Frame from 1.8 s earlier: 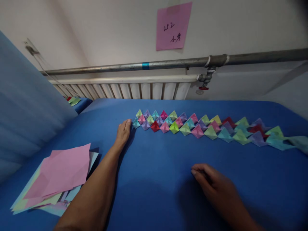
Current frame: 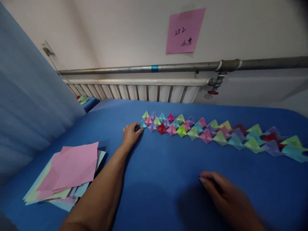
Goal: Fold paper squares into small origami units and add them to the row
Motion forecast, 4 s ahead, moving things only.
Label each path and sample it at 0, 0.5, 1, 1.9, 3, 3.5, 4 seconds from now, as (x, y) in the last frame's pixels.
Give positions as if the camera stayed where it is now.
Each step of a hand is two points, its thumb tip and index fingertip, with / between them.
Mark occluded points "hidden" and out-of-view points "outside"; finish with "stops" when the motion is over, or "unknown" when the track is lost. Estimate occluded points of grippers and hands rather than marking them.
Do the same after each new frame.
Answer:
left hand: (141, 129)/(141, 126) (142, 128)/(141, 126) (142, 128)/(142, 126) (143, 129)/(142, 126) (135, 125)/(133, 125) (134, 124)/(133, 124) (138, 133)/(135, 129)
right hand: (201, 176)/(199, 181) (200, 175)/(198, 180) (201, 176)/(199, 181) (201, 176)/(198, 180) (204, 176)/(200, 182) (203, 176)/(200, 181) (203, 182)/(197, 184)

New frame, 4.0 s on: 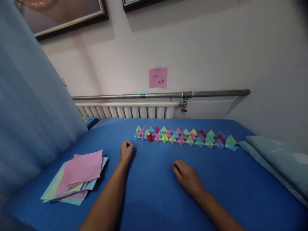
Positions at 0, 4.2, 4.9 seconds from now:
left hand: (133, 141)/(130, 139) (59, 170)/(56, 171) (66, 180)/(63, 182)
right hand: (175, 165)/(173, 169) (173, 171)/(174, 171) (174, 170)/(174, 172)

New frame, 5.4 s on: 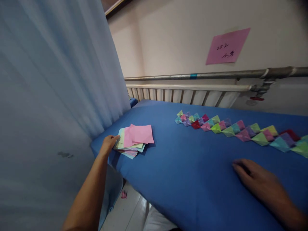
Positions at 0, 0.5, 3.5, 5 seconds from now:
light blue paper sheet for folding: (121, 137) hidden (90, 125) (240, 187)
spare light blue paper sheet: hidden hidden (110, 133) (127, 137)

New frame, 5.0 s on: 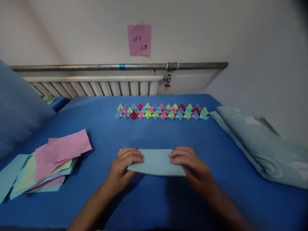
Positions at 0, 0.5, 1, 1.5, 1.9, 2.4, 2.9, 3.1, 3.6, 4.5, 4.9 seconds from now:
light blue paper sheet for folding: (157, 162) (155, 183) (153, 180) (153, 179) (153, 179) (153, 179) (153, 179) (153, 178) (154, 178) stops
left hand: (141, 164)/(144, 161) (139, 198)/(143, 192) (138, 183)/(135, 188) (139, 178)/(135, 185) (140, 178)/(135, 185) (140, 178)/(133, 185) (140, 177)/(133, 185) (140, 176)/(134, 185) (139, 176)/(136, 176) (160, 182)/(148, 178) (164, 186)/(148, 180)
right hand: (178, 161)/(171, 162) (179, 198)/(170, 190) (171, 180)/(168, 173) (171, 176)/(167, 177) (171, 175)/(167, 176) (172, 175)/(167, 176) (172, 174)/(167, 175) (172, 174)/(168, 175) (172, 174)/(167, 174) (167, 202)/(162, 188) (177, 207)/(172, 191)

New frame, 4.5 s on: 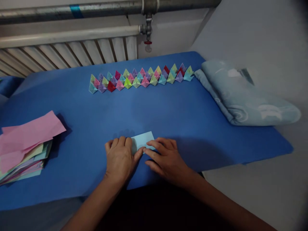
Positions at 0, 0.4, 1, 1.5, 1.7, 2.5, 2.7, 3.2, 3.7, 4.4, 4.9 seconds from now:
light blue paper sheet for folding: (137, 144) (138, 145) (137, 147) (136, 147) (135, 149) (137, 160) (137, 164) (136, 161) (137, 160) (135, 157) (135, 155)
left hand: (142, 146)/(131, 146) (145, 148)/(131, 147) (120, 158)/(114, 152) (128, 166)/(131, 163) (128, 168)/(128, 163) (142, 175)/(139, 163) (145, 187)/(141, 168) (143, 175)/(142, 167) (141, 174)/(143, 170) (139, 168)/(139, 170) (138, 164)/(138, 167)
right hand: (148, 160)/(144, 150) (158, 161)/(153, 151) (161, 160)/(157, 151) (147, 139)/(143, 130) (147, 141)/(143, 133) (147, 153)/(143, 148) (150, 157)/(144, 153) (156, 180)/(148, 171) (159, 164)/(155, 164) (158, 159)/(156, 162) (158, 157)/(157, 161)

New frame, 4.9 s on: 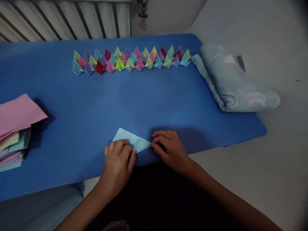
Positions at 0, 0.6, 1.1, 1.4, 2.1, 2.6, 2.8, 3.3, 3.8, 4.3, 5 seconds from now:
light blue paper sheet for folding: (130, 141) (131, 140) (130, 140) (130, 140) (129, 141) (128, 143) (130, 144) (133, 147) (137, 153) (133, 147) (136, 149)
left hand: (133, 150)/(133, 152) (133, 147)/(132, 149) (133, 146)/(131, 149) (133, 146)/(130, 149) (128, 158)/(141, 150) (124, 165)/(131, 156) (132, 163)/(132, 158) (132, 160)/(136, 156) (129, 160)/(133, 158) (124, 139)/(121, 140) (125, 152)/(133, 149)
right hand: (153, 142)/(152, 146) (153, 141)/(154, 145) (153, 141)/(154, 144) (153, 141)/(155, 144) (154, 143)/(154, 144) (155, 143)/(150, 142) (151, 150)/(147, 143) (152, 154)/(147, 148) (152, 157)/(147, 157) (136, 149)/(132, 128) (138, 143)/(131, 131)

